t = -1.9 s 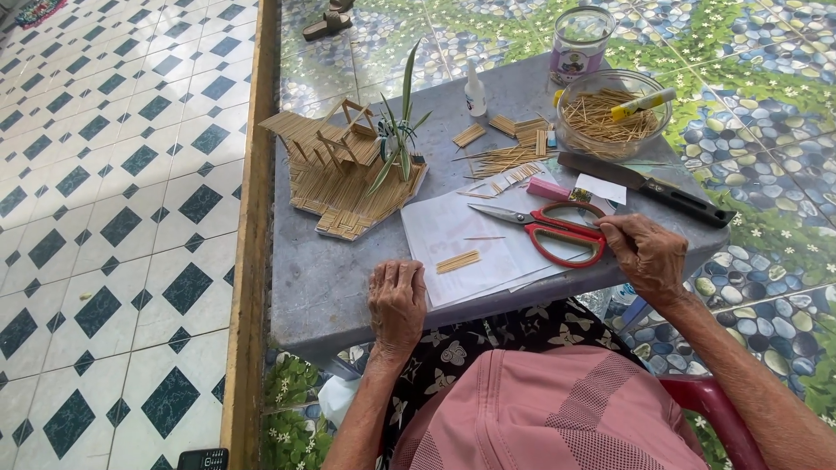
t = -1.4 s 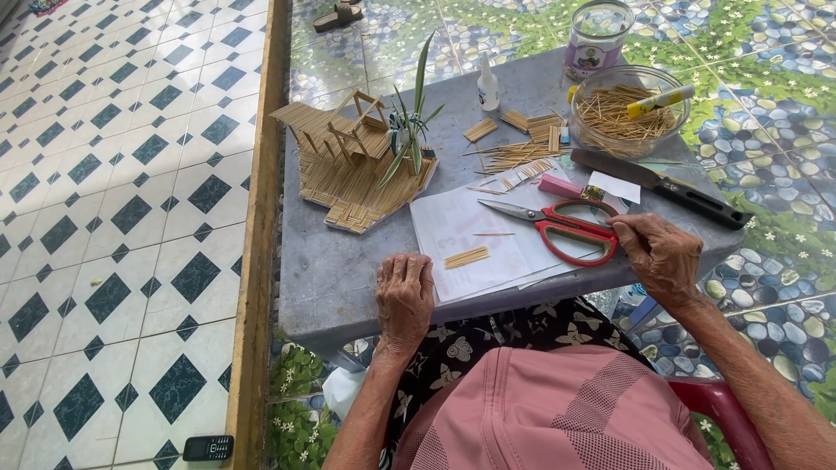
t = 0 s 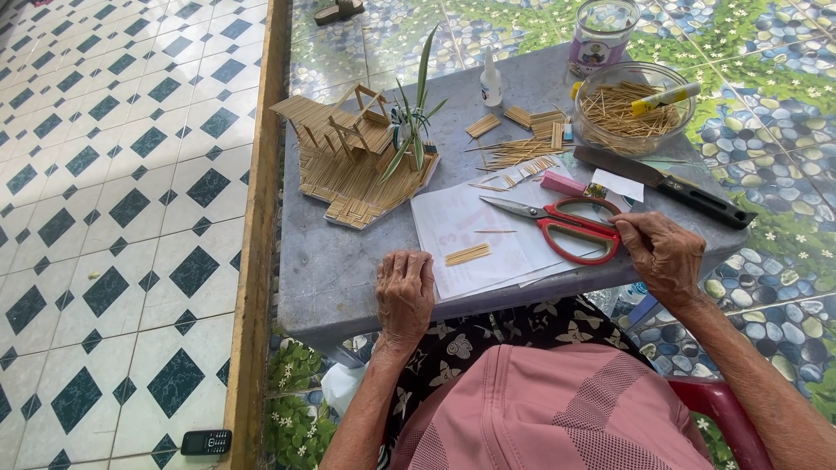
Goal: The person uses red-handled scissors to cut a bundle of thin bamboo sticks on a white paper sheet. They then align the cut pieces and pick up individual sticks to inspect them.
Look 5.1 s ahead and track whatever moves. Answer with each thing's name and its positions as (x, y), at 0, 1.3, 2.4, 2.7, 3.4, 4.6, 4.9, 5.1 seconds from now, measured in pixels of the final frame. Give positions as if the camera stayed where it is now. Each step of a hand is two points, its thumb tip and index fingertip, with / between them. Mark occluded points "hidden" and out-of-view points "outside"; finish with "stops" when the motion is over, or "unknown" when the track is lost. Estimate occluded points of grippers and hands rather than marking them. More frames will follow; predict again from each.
right hand: (620, 223)/(616, 217) (620, 222)/(617, 218) (619, 222)/(616, 217) (619, 223)/(616, 218) (619, 223)/(615, 217) (637, 220)/(637, 218) (688, 194)/(698, 183) (679, 214)/(695, 182)

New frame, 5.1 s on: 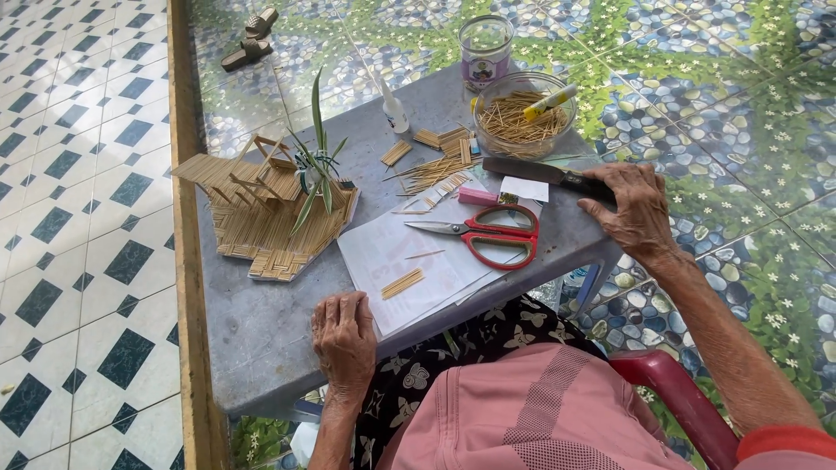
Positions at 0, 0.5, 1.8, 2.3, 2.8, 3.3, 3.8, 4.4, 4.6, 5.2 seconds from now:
black-handled knife: (566, 179) (567, 162) (547, 178) stops
right hand: (582, 203)/(588, 173) (595, 180)/(590, 154) (570, 192)/(569, 172) stops

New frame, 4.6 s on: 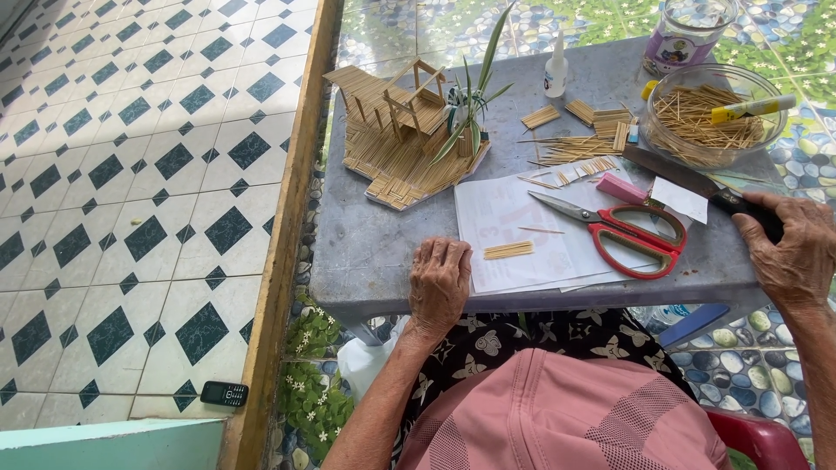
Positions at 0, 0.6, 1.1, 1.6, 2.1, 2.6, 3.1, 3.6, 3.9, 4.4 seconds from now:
left hand: (468, 247)/(464, 250) (468, 247)/(465, 250) (470, 247)/(469, 249) (475, 246)/(473, 248) (476, 246)/(473, 248) (474, 245)/(473, 247) (504, 254)/(496, 231) (505, 256)/(497, 239) (504, 259)/(500, 240) (506, 259)/(502, 248)

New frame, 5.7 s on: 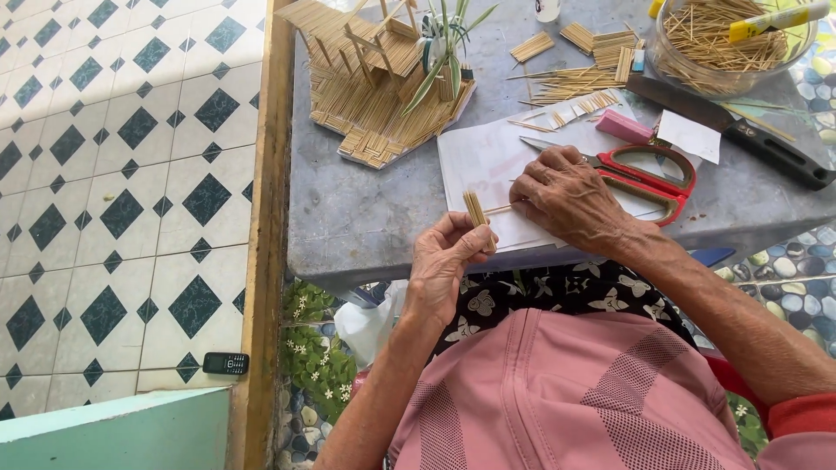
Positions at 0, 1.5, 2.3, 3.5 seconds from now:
small bundle of bamboo sticks: (479, 221) (465, 219) (461, 219) (477, 221)
single thin bamboo stick: (502, 208) (506, 158) (508, 178) (520, 183)
left hand: (487, 226)/(485, 223) (472, 221)/(475, 214) (468, 222)/(471, 216) (486, 225)/(489, 222)
right hand: (514, 202)/(523, 198) (523, 172)/(525, 167) (529, 177)/(532, 173) (631, 195)/(632, 157)

